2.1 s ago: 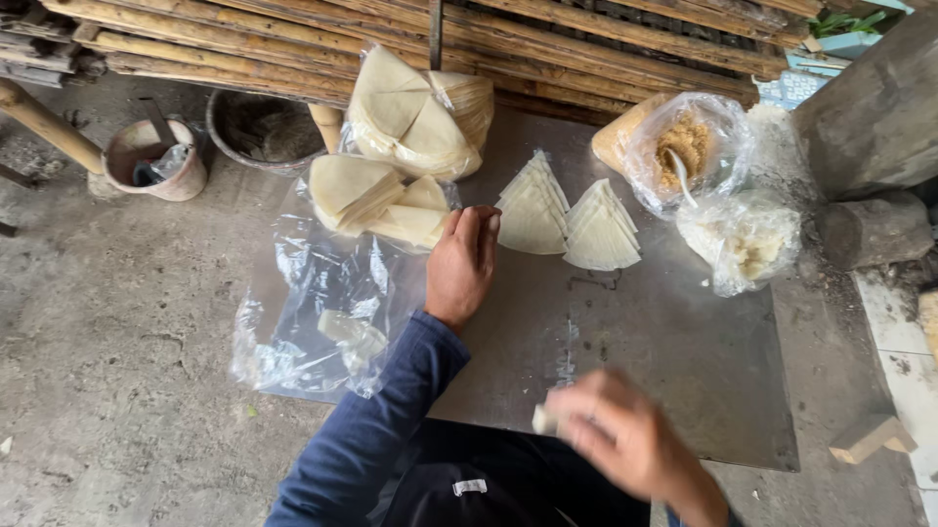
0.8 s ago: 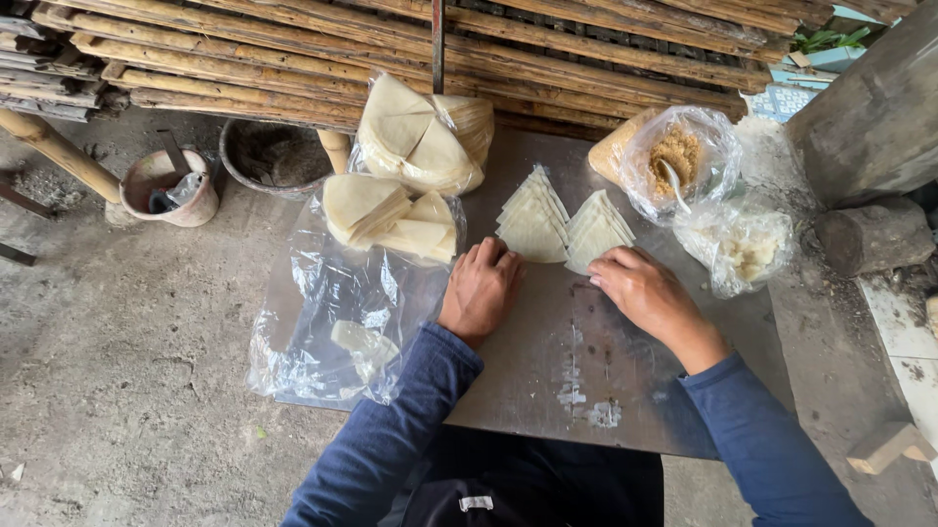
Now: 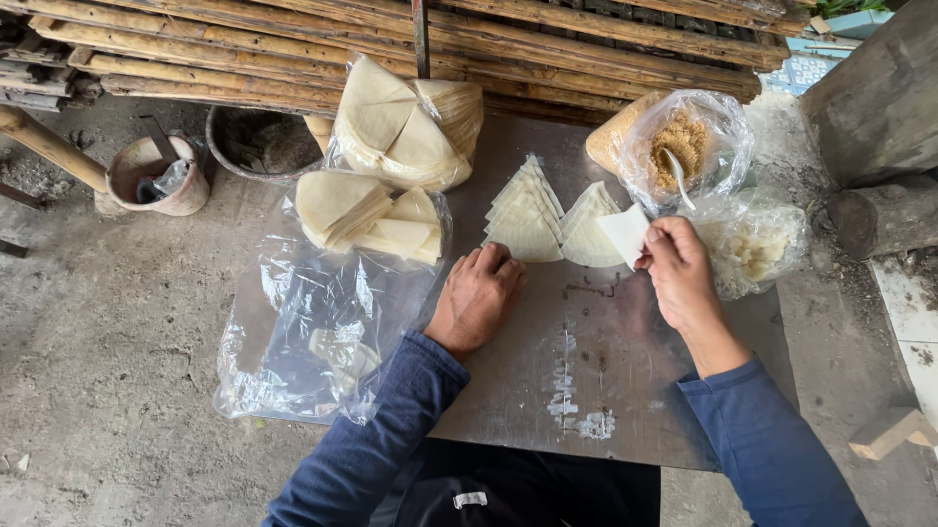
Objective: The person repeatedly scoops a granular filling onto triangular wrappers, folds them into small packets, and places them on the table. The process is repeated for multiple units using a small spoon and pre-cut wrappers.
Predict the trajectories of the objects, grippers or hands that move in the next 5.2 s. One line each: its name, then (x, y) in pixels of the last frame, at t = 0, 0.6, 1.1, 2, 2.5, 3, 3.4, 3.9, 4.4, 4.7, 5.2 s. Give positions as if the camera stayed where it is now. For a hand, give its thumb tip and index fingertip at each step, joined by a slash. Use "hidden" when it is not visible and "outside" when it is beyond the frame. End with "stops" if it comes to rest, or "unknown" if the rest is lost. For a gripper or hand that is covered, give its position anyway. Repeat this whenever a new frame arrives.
white plastic spoon: (677, 173) (677, 173) (677, 173) (686, 175) (704, 165) (673, 186) (571, 298) (555, 306) (556, 308) (642, 238) (676, 169)
triangular pastry wrapper: (626, 233) (542, 279) (540, 301) stops
left hand: (521, 280)/(518, 268) (520, 280)/(517, 275) (514, 306)/(505, 291) (512, 309)/(504, 294) (512, 307)/(506, 293) (509, 307)/(501, 293) (507, 307)/(499, 292) (505, 308)/(499, 293) (506, 306)/(500, 292) (506, 306)/(503, 292) (516, 298)/(512, 288)
right hand: (647, 231)/(643, 233) (539, 310)/(544, 303) (651, 237)/(662, 220) (718, 187)/(712, 183) (734, 186)/(730, 180) (722, 218)/(716, 208) (622, 310)/(612, 302) (601, 328)/(594, 315) (599, 337)/(593, 324) (693, 283)/(696, 270) (615, 279)/(615, 255)

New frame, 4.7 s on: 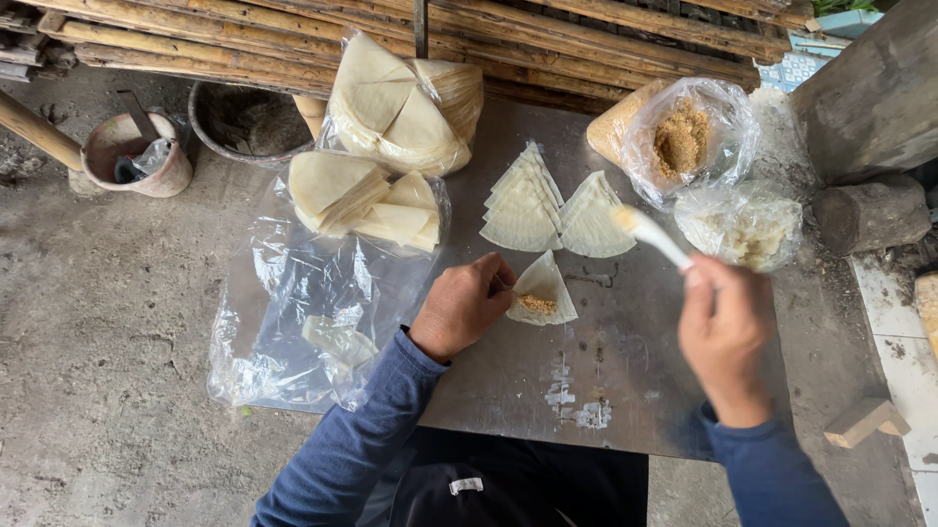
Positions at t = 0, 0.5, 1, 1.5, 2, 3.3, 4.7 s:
white plastic spoon: (648, 231) (685, 162) stops
left hand: (508, 296)/(505, 282) (520, 288)/(516, 277) (523, 297)/(524, 279) (525, 294)/(525, 279) (526, 297)/(528, 291) (528, 303)/(529, 286) (533, 304)/(527, 293)
right hand: (697, 278)/(700, 265) (618, 272)/(620, 247) (576, 318)/(566, 305) (560, 307)/(551, 292) (548, 313)/(544, 301) (550, 304)/(548, 291) (542, 314)/(545, 302)

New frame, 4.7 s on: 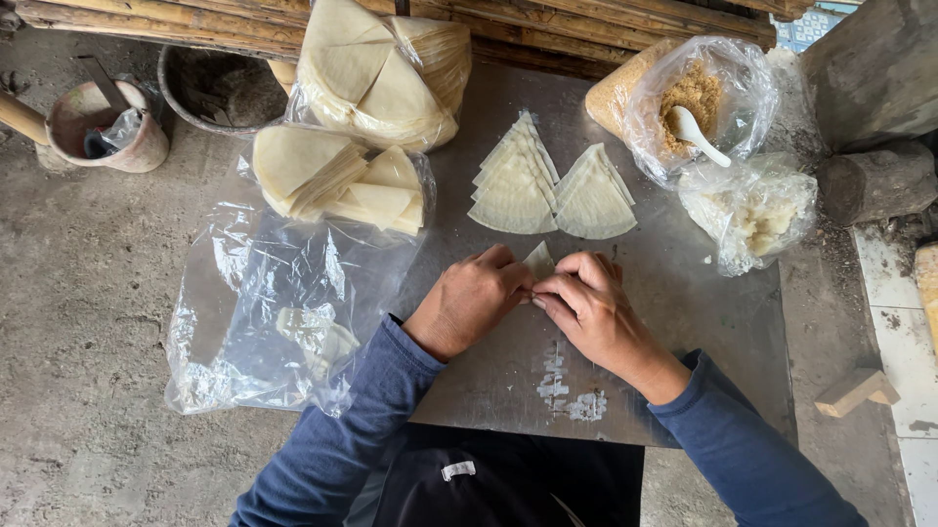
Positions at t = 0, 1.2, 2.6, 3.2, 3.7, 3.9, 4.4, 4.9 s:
triangular pastry wrapper: (538, 271) (537, 268) (535, 262) (534, 272) (530, 263) (535, 260) (550, 264) (473, 469)
left hand: (528, 294)/(521, 282) (526, 278)/(518, 271) (530, 267)/(519, 258) (528, 272)/(523, 261) (500, 253)/(504, 227) (512, 267)/(522, 248) (533, 271)/(531, 250) (489, 225)/(478, 212)
right hand: (537, 304)/(540, 292) (536, 293)/(539, 283) (540, 277)/(543, 269) (540, 282)/(543, 273) (535, 292)/(537, 242) (535, 287)/(536, 233) (552, 271)/(558, 256) (491, 473)/(494, 465)

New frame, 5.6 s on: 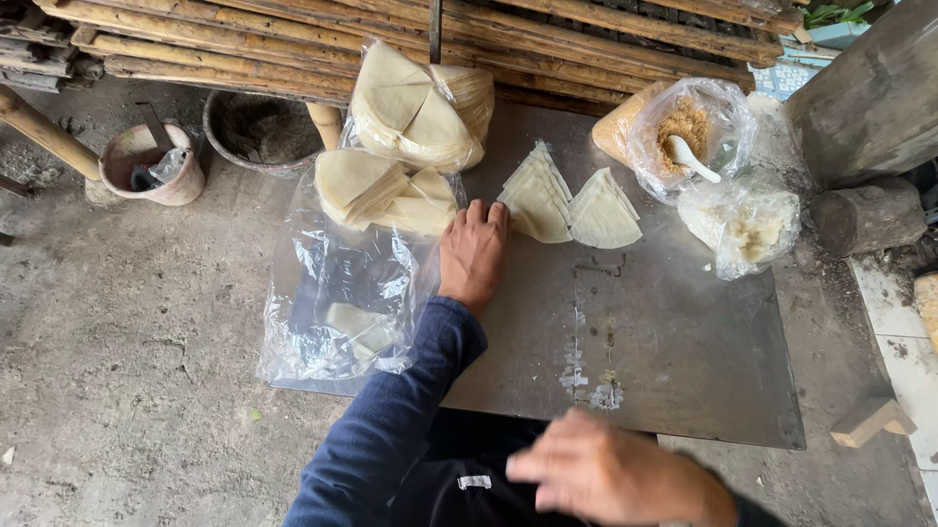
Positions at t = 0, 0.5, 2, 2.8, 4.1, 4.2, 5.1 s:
white plastic spoon: (689, 158) (689, 158) (689, 158) (703, 155) (608, 255) (588, 275) (566, 275)
triangular pastry wrapper: (533, 212) (532, 200) (553, 265) (562, 279) (555, 282) stops
left hand: (507, 220)/(496, 218) (516, 225)/(508, 224) (534, 275)/(525, 255) (530, 281)/(525, 265) (525, 282)/(519, 267) stops
right hand: (539, 501)/(518, 468) (539, 225)/(543, 213) (550, 300)/(555, 273) (713, 177)/(721, 168) (647, 272)/(639, 264) (627, 287)/(619, 278) (613, 309)/(602, 285)

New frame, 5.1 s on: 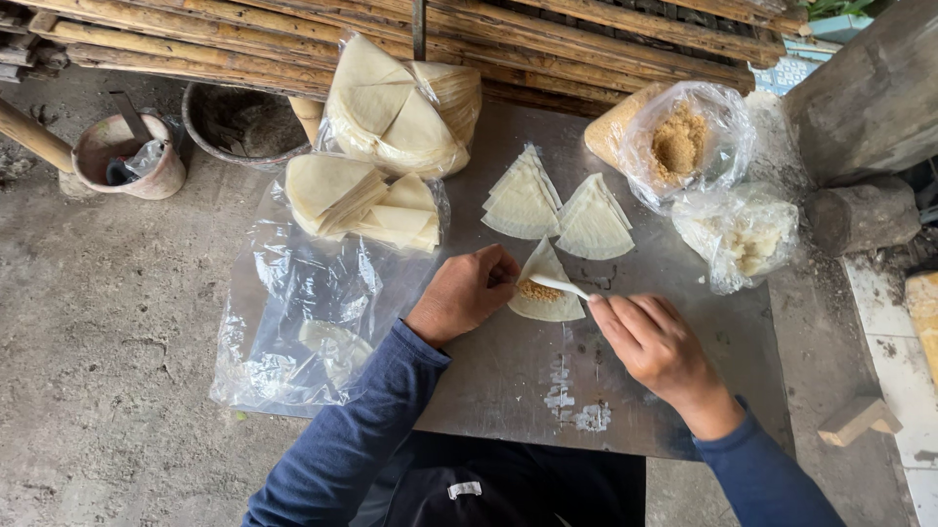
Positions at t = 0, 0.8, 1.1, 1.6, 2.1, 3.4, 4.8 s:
white plastic spoon: (558, 285) (699, 168) (672, 166) stops
triangular pastry wrapper: (544, 290) (544, 290) (546, 288) (542, 284) (538, 282) (542, 274) (544, 262)
left hand: (512, 289)/(512, 274) (514, 278)/(512, 270) (509, 282)/(512, 273) (523, 296)/(522, 281) (524, 297)/(525, 282) (534, 306)/(531, 290) (532, 275)/(531, 266)
right hand: (608, 319)/(596, 294) (727, 194)/(729, 184) (607, 301)/(604, 281) (576, 314)/(571, 305) (562, 296)/(559, 286) (544, 324)/(546, 298) (545, 297)/(545, 283)

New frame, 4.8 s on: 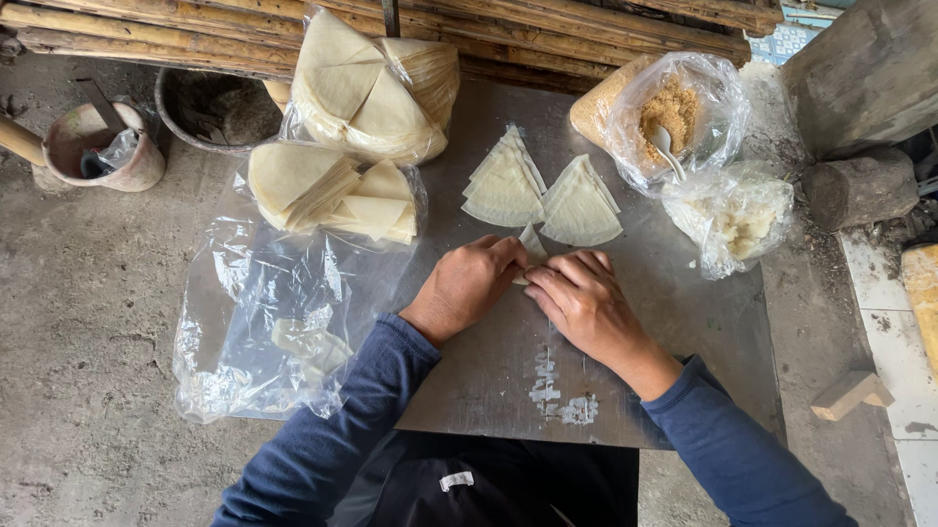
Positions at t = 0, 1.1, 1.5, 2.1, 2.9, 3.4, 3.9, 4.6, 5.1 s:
triangular pastry wrapper: (529, 256) (525, 260) (524, 258) (524, 254) (521, 258) (512, 276) (524, 257) (499, 462) hidden
left hand: (517, 270)/(515, 261) (521, 271)/(515, 263) (521, 271)/(514, 260) (522, 258)/(513, 249) (520, 262)/(513, 250) (509, 264)/(511, 240) (508, 260)/(512, 237) (477, 221)/(470, 203) (493, 233)/(483, 215)
right hand: (530, 293)/(531, 278) (528, 286)/(532, 271) (530, 276)/(533, 269) (531, 268)/(531, 258) (531, 270)/(534, 262) (517, 315)/(521, 269) (526, 284)/(532, 234) (522, 474)/(513, 452) (491, 410)/(494, 390)

